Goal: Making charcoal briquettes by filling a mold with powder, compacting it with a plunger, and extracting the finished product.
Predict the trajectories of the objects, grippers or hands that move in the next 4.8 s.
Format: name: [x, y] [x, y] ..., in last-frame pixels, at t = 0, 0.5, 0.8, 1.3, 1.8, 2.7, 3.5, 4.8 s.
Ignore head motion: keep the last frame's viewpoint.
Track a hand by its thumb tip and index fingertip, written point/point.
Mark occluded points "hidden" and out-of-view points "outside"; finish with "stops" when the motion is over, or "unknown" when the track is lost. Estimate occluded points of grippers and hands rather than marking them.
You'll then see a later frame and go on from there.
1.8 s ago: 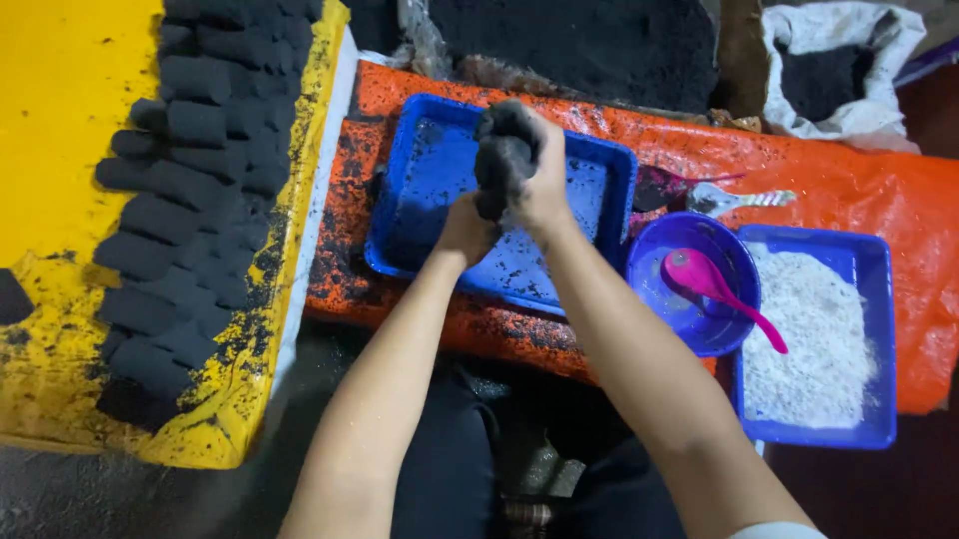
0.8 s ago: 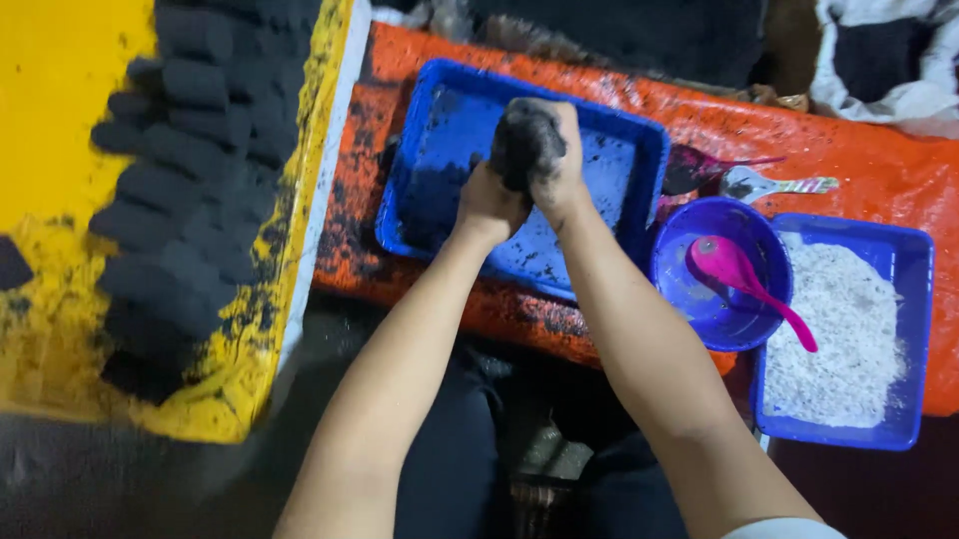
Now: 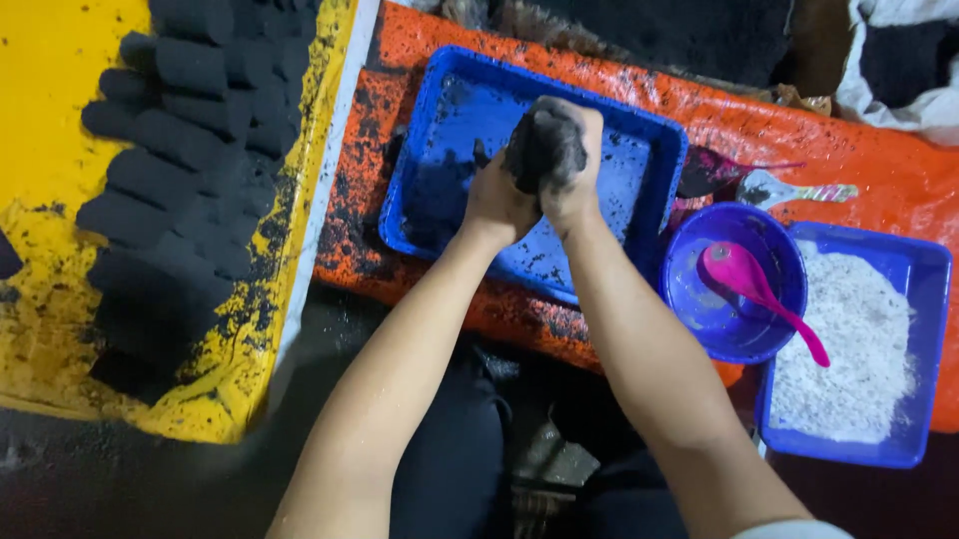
black plunger rod: [538, 150] [515, 158] [544, 156] [556, 163] [566, 156] [576, 159] [565, 174] [567, 169]
left hand: [553, 174]/[544, 165] [553, 224]/[551, 205] [545, 199]/[542, 177] [538, 206]/[533, 201] [567, 202]/[564, 198] [560, 193]/[548, 186] [550, 229]/[542, 228] [575, 189]/[557, 180]
right hand: [525, 127]/[518, 147] [508, 132]/[500, 162] [530, 118]/[525, 154] [554, 124]/[566, 135] [561, 113]/[567, 146] [580, 127]/[568, 153] [553, 151]/[555, 159] [562, 143]/[553, 165]

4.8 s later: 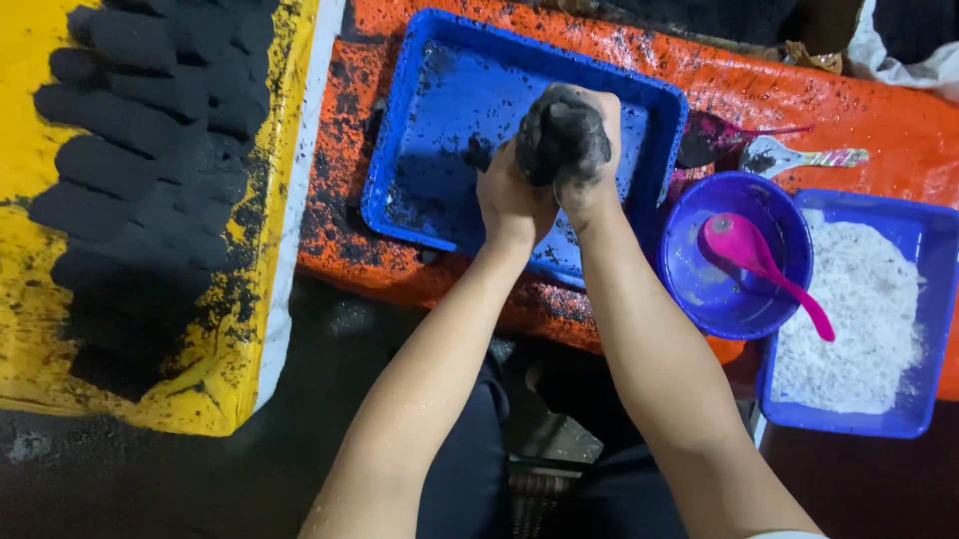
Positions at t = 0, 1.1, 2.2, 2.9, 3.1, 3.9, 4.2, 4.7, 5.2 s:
metal tube mold: hidden [523, 189] [435, 160] [153, 315] outside outside outside outside outside
black plunger rod: [551, 144] [552, 160] [631, 223] [593, 292] [438, 344] outside outside outside outside
left hand: [563, 165]/[544, 156] [539, 189]/[528, 171] [410, 128]/[441, 161] [108, 288]/[189, 294] outside outside outside/[3, 304] outside outside
right hand: [544, 116]/[536, 141] [559, 116]/[540, 148] [634, 203]/[681, 160] [601, 342]/[612, 340] [457, 416]/[470, 374] outside/[30, 519] outside/[44, 500] outside/[23, 504] outside/[13, 503]

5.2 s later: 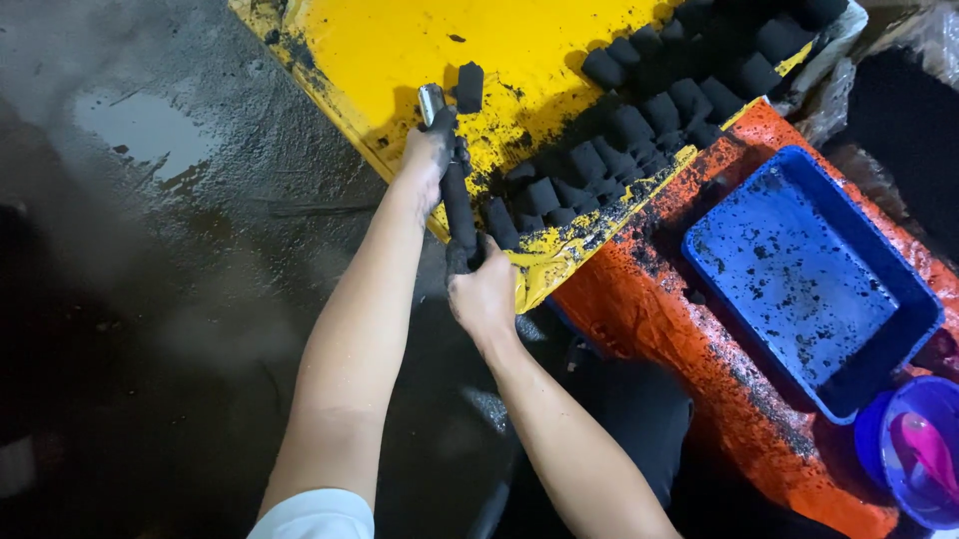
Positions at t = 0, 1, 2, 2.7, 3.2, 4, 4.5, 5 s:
metal tube mold: [436, 115] [435, 130] [444, 159] [449, 163] [452, 165] [464, 220] [485, 222] [731, 275]
black plunger rod: [458, 214] [452, 226] [459, 235] [456, 241] [455, 251] [478, 276] [502, 280] [726, 352]
cylindrical charcoal briquette: hidden hidden [436, 116] [413, 129] stops
left hand: [456, 106]/[448, 128] [452, 126]/[445, 145] [468, 159]/[462, 182] [474, 164]/[466, 182] [489, 179]/[470, 194] [469, 164]/[455, 165] [461, 148]/[456, 145] [687, 155]/[674, 175]
right hand: [457, 260]/[460, 244] [455, 240]/[446, 240] [444, 227]/[454, 226] [444, 229]/[444, 237] [439, 237]/[442, 248] [466, 276]/[474, 277] [484, 283]/[494, 284] [698, 343]/[700, 334]

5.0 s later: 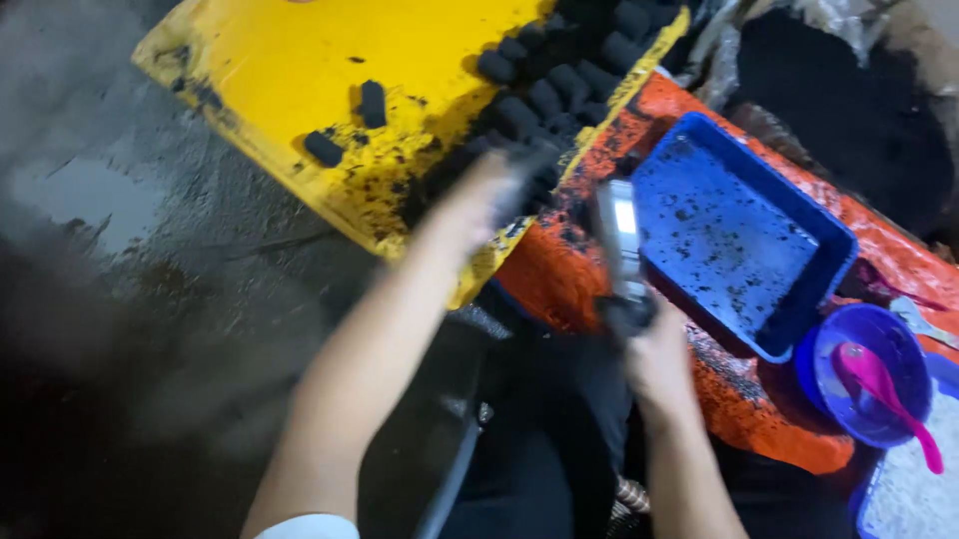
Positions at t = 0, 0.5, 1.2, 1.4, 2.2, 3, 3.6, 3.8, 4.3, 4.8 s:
metal tube mold: [622, 237] [776, 297] [754, 239] [765, 246] [790, 246] [748, 225] [717, 243] [722, 240] [718, 244] [696, 220]
black plunger rod: [629, 308] [746, 352] [727, 311] [731, 306] [735, 319] [732, 308] [734, 319] [734, 318] [736, 324] [743, 335]
left hand: [563, 133]/[562, 153] [739, 225]/[731, 221] [778, 231]/[768, 235] [786, 257]/[779, 260] [823, 241]/[786, 234] [773, 210]/[752, 216] [728, 192]/[712, 207] [731, 190]/[715, 205] [725, 198]/[712, 214] [710, 166]/[695, 178]
right hand: [602, 305]/[606, 296] [744, 344]/[749, 352] [744, 330]/[726, 339] [745, 296]/[738, 304] [756, 331]/[761, 326] [771, 355]/[770, 348] [772, 363]/[778, 367] [767, 359]/[765, 362] [776, 375]/[779, 372] [783, 382]/[766, 369]

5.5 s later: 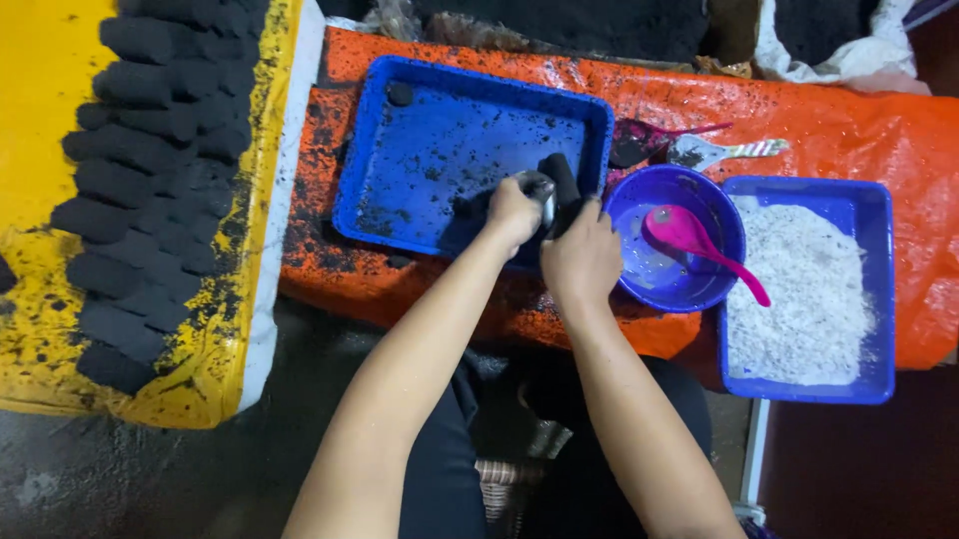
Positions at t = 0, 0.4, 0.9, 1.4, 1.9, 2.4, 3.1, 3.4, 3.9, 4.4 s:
metal tube mold: [542, 195] [549, 214] stops
cylindrical charcoal briquette: [5, 274] [5, 274] [5, 274] [5, 274] [5, 274] [5, 274] [5, 274] [5, 274] outside outside
small charcoal lump: [400, 93] [400, 93] [400, 93] [400, 93] [403, 90] [457, 175] stops
left hand: [553, 187]/[550, 182] [536, 219]/[555, 188] [470, 246]/[447, 170] [448, 146]/[396, 110] [416, 119]/[426, 88] [453, 174]/[466, 161] [348, 289]/[346, 257] outside outside outside
right hand: [566, 239]/[595, 205] [570, 253]/[583, 215] [542, 265]/[575, 216] [481, 237]/[499, 188] [473, 209]/[450, 169] [506, 195]/[493, 153] [503, 221]/[495, 182] [497, 271]/[488, 240] [490, 279]/[478, 252] [484, 282]/[474, 250]

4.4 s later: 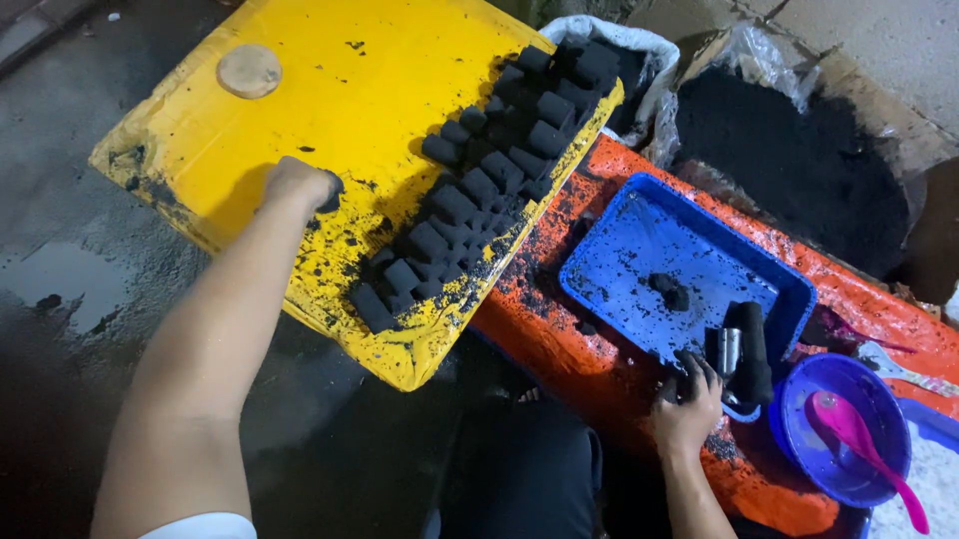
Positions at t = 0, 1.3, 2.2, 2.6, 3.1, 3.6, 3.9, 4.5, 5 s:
cylindrical charcoal briquette: [328, 192] [418, 155] [427, 164] stops
cylindrical charcoal briquette: [273, 239] [273, 239] [273, 239] [273, 239] [280, 243] [358, 156] [384, 176] [410, 181] [410, 181]
left hand: [330, 185]/[307, 189] [425, 179]/[408, 185] [394, 128]/[373, 159] [259, 228]/[258, 189] [245, 242]/[287, 231] [346, 174]/[364, 147] [375, 179]/[389, 163] [381, 197]/[424, 168] [381, 196]/[415, 142]
right hand: [677, 382]/[683, 353] [700, 388]/[702, 357] [687, 391]/[692, 361] [677, 396]/[680, 367] [669, 395]/[674, 366] [669, 401]/[673, 374] [683, 403]/[684, 378] stops

